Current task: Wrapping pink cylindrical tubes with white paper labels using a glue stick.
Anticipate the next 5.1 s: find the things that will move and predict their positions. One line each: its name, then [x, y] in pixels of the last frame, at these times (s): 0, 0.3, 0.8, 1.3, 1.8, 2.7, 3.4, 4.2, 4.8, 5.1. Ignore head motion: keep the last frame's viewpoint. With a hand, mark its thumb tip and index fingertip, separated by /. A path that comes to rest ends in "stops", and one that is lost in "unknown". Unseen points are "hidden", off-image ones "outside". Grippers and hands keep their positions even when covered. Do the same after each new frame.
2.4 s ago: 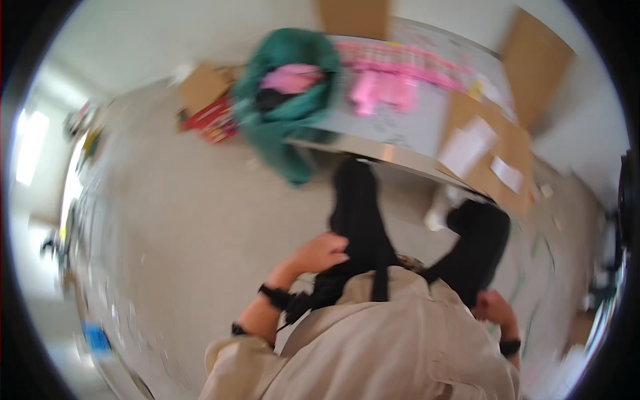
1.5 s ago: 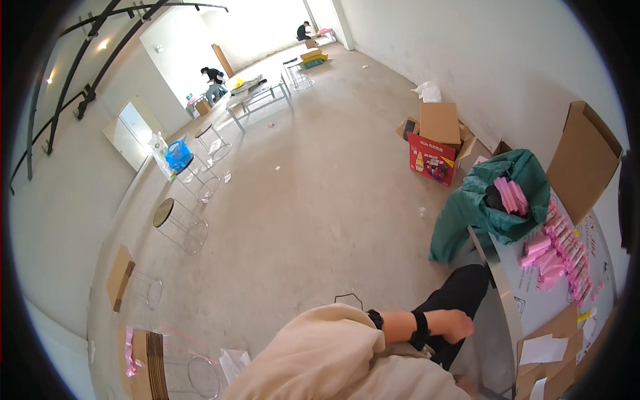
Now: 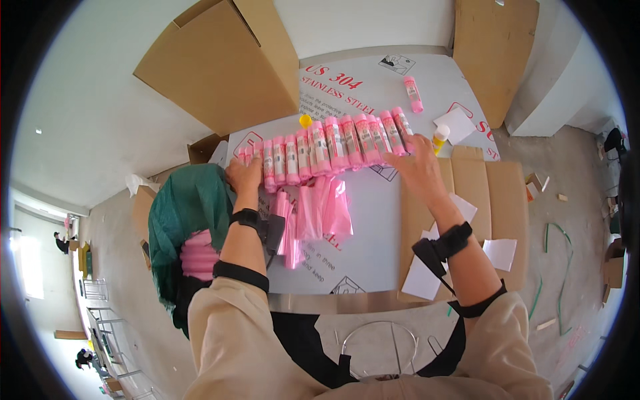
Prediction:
tall brown cardboard box: [225, 68] [225, 68] [225, 66] [224, 63] [209, 74] stops
yellow glue stick cap: [305, 121] [305, 121] [305, 121] [305, 121] [305, 121] [305, 121] [375, 210] [354, 222] stops
labeled pink roll: [413, 94] [413, 94] [413, 94] [413, 94] [413, 94] [413, 94] [413, 94] [434, 86] [406, 210] [366, 224]
left hand: [258, 155]/[238, 155] [264, 148]/[243, 159] [228, 28]/[209, 2] [227, 14]/[224, 8] [192, 52]/[188, 23] [254, 45]/[251, 32] [367, 209]/[363, 200] [242, 158]/[231, 158] [272, 173]/[242, 157] [278, 193]/[249, 154]
right hand: [386, 160]/[406, 135] [384, 140]/[411, 120] [392, 146]/[399, 115] [350, 88]/[344, 68] [234, 102]/[261, 70] [368, 199]/[366, 196] [413, 164]/[415, 151] [435, 97]/[434, 97] [413, 234]/[407, 205] [373, 193]/[355, 146]

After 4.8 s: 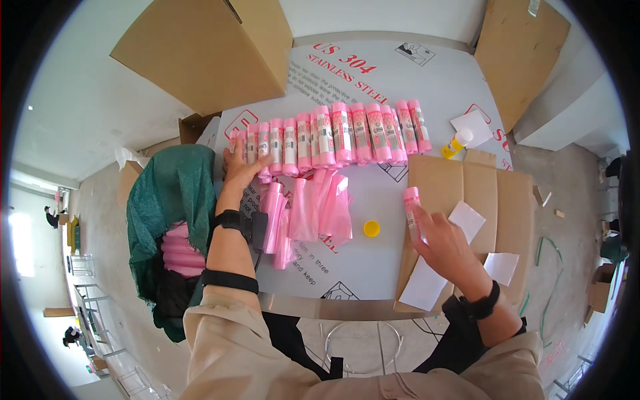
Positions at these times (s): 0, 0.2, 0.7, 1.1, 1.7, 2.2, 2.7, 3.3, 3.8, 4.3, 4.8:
row of labeled pink rolls: [328, 137] [325, 137] [335, 127] [348, 114] [356, 98] [366, 83] [371, 84] [380, 81] [381, 81] [374, 68] [372, 49]
labeled pink roll: [414, 215] [369, 226] stops
labeled pink roll: [419, 126] [419, 126] [430, 125] [444, 123] [452, 122] stops
labeled pink roll: hidden hidden hidden hidden hidden hidden hidden hidden hidden [337, 48] [337, 28]
left hand: [268, 158]/[235, 137] [272, 181]/[244, 135] [301, 168]/[274, 123] [319, 150]/[290, 108] [338, 129]/[307, 93] [332, 101]/[310, 72] [322, 118]/[329, 75] [331, 95]/[330, 49] [367, 123]/[363, 72] [369, 94]/[362, 58] [360, 67]/[352, 35]
right hand: [418, 242]/[417, 210] [380, 193]/[368, 140] [369, 161]/[370, 112] [381, 139]/[387, 94] [395, 124]/[405, 84] [406, 101]/[409, 73] [367, 120]/[392, 82] [439, 81]/[446, 61] [451, 132]/[440, 79] [434, 102]/[416, 63] [427, 79]/[427, 47]

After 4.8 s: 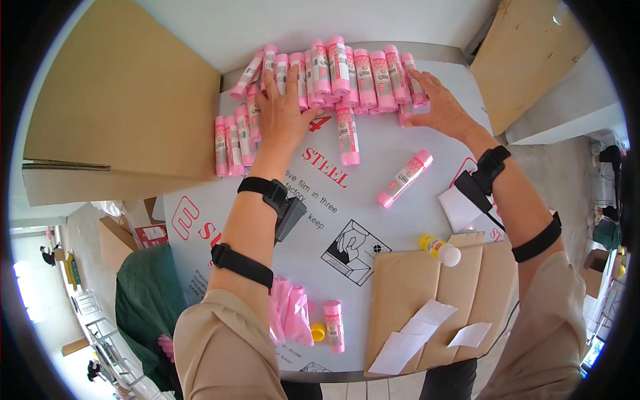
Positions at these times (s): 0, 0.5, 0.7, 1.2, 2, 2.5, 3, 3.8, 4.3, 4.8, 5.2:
labeled pink roll: [268, 68] [265, 69] [260, 67] [260, 67] [251, 55] [333, 160] stops
labeled pink roll: [247, 76] [248, 73] [245, 72] [254, 81] [254, 81] [254, 81] [296, 153] [281, 73] stops
left hand: [313, 108]/[296, 65] [258, 81]/[242, 74] [249, 75]/[242, 67] [249, 147]/[240, 114] [254, 78]/[246, 54] [271, 175]/[256, 167] [273, 136]/[264, 133] [273, 128]/[256, 111] [258, 91]/[250, 85] [324, 135]/[317, 137] [343, 123]/[335, 123]
right hand: [409, 118]/[410, 67] [394, 109]/[398, 63] [396, 103]/[399, 60] [411, 93]/[414, 54] [421, 96]/[419, 75] [353, 189]/[341, 170] [402, 219]/[390, 192] [434, 168]/[433, 150] [435, 129]/[443, 129] [398, 119]/[403, 118] [387, 126]/[387, 124]

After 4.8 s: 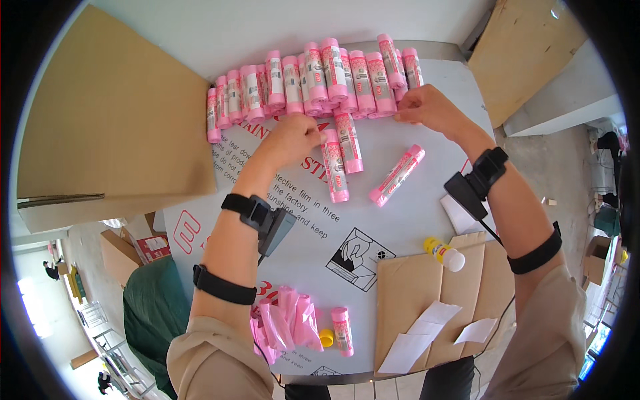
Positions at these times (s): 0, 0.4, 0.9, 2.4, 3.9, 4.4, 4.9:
labeled pink roll: [397, 175] [397, 175] [397, 175] [396, 174] [414, 112] [410, 62] [412, 53]
labeled pink roll: [348, 142] [352, 141] [355, 119] hidden hidden hidden hidden
labeled pink roll: [334, 165] [334, 165] [343, 180] [237, 85] hidden hidden hidden
left hand: [323, 140]/[315, 142] [342, 126]/[333, 126] [350, 166]/[331, 140] [244, 74]/[230, 64] [416, 136]/[405, 128] [405, 110]/[406, 92] [361, 91]/[354, 91]
right hand: [398, 119]/[403, 118] [387, 128]/[387, 125] [422, 85]/[437, 65] [394, 171]/[392, 175] [406, 127]/[409, 136] [412, 83]/[424, 63] [432, 77]/[435, 73]

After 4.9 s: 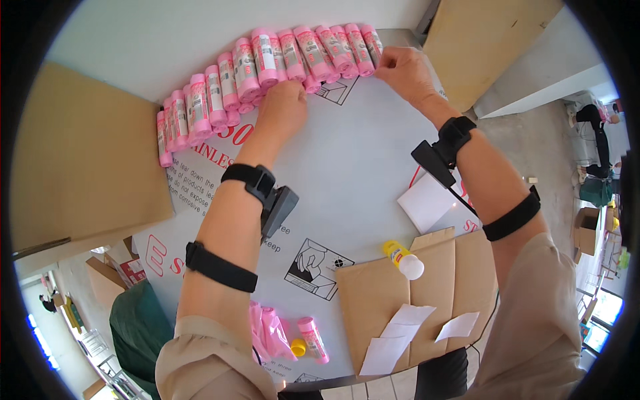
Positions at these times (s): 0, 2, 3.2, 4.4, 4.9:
left hand: [305, 98]/[299, 98] [269, 315]/[259, 303] [371, 384]/[369, 379] [380, 361]/[372, 351] [366, 366]/[364, 362]

